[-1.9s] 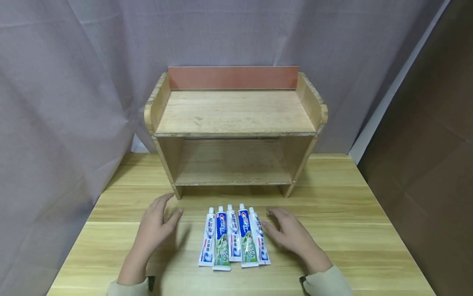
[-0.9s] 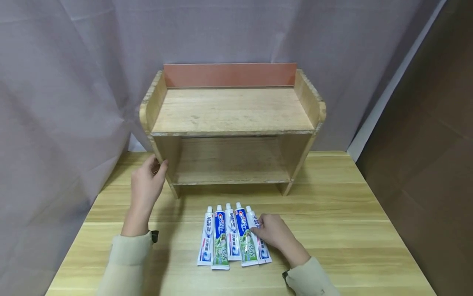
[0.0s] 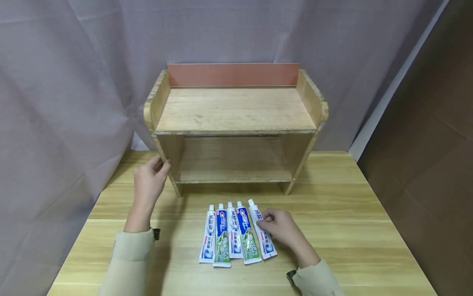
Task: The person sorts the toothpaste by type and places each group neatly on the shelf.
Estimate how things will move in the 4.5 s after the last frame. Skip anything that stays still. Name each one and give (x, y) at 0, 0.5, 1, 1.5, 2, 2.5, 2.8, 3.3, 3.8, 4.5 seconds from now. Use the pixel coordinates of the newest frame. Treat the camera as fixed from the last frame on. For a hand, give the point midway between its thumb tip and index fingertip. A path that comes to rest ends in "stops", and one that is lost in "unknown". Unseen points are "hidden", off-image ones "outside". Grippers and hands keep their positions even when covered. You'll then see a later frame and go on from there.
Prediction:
white toothpaste tube with blue lettering: (262, 229) (264, 222) (265, 214) (266, 206) (267, 197) (266, 186) (266, 181) (268, 174) (267, 162) (267, 136)
right hand: (266, 221) (269, 214) (271, 206) (272, 199) (274, 190) (274, 180) (273, 176) (275, 168) (275, 155) (275, 130)

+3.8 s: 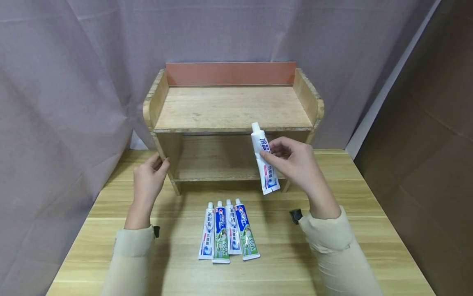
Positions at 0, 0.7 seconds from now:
white toothpaste tube with blue lettering: (265, 159) (264, 134)
right hand: (272, 152) (271, 127)

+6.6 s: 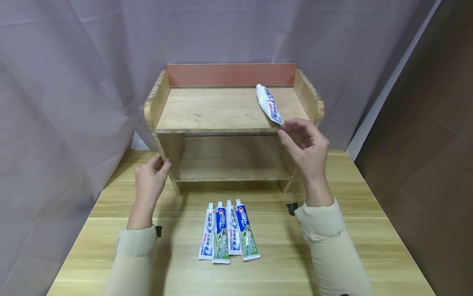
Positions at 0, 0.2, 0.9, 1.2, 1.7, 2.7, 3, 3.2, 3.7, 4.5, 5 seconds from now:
right hand: (291, 129) (290, 134) (276, 159) (271, 169) (265, 182) (255, 196) (254, 199) (254, 200) (252, 203) (251, 214) (251, 220)

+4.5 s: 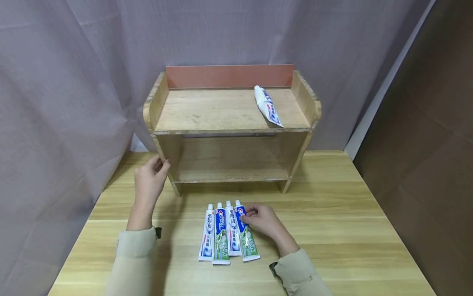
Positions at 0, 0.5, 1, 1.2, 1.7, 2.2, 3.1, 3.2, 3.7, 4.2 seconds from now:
right hand: (250, 214) (251, 221) (250, 225) (251, 226) (252, 226) (252, 225) (253, 226) (253, 225) (253, 223) (254, 220)

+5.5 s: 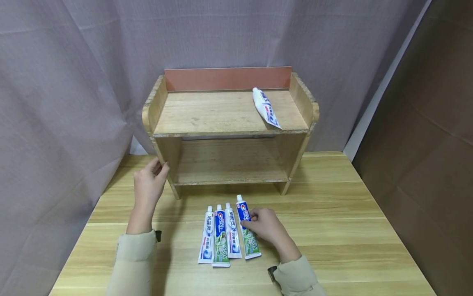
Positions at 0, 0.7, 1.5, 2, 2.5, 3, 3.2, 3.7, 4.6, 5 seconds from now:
blue and green Crest toothpaste tube: (247, 227) (248, 224) (248, 221) (249, 219) (250, 216) (250, 214) (250, 212) (248, 208) (249, 201) (249, 197)
right hand: (252, 221) (253, 220) (254, 215) (254, 214) (255, 212) (254, 209) (255, 207) (254, 203) (255, 195) (255, 192)

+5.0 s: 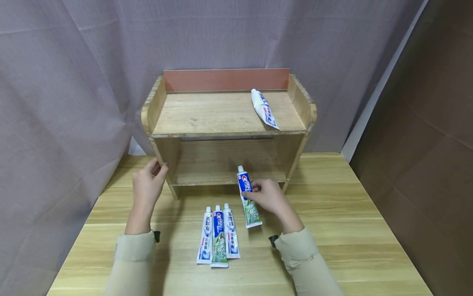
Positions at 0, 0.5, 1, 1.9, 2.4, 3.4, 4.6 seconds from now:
blue and green Crest toothpaste tube: (248, 197) (248, 194) (250, 187) (253, 177) (253, 172) (255, 163) (255, 161)
right hand: (253, 192) (254, 189) (257, 183) (259, 172) (260, 168) (262, 160) (262, 156)

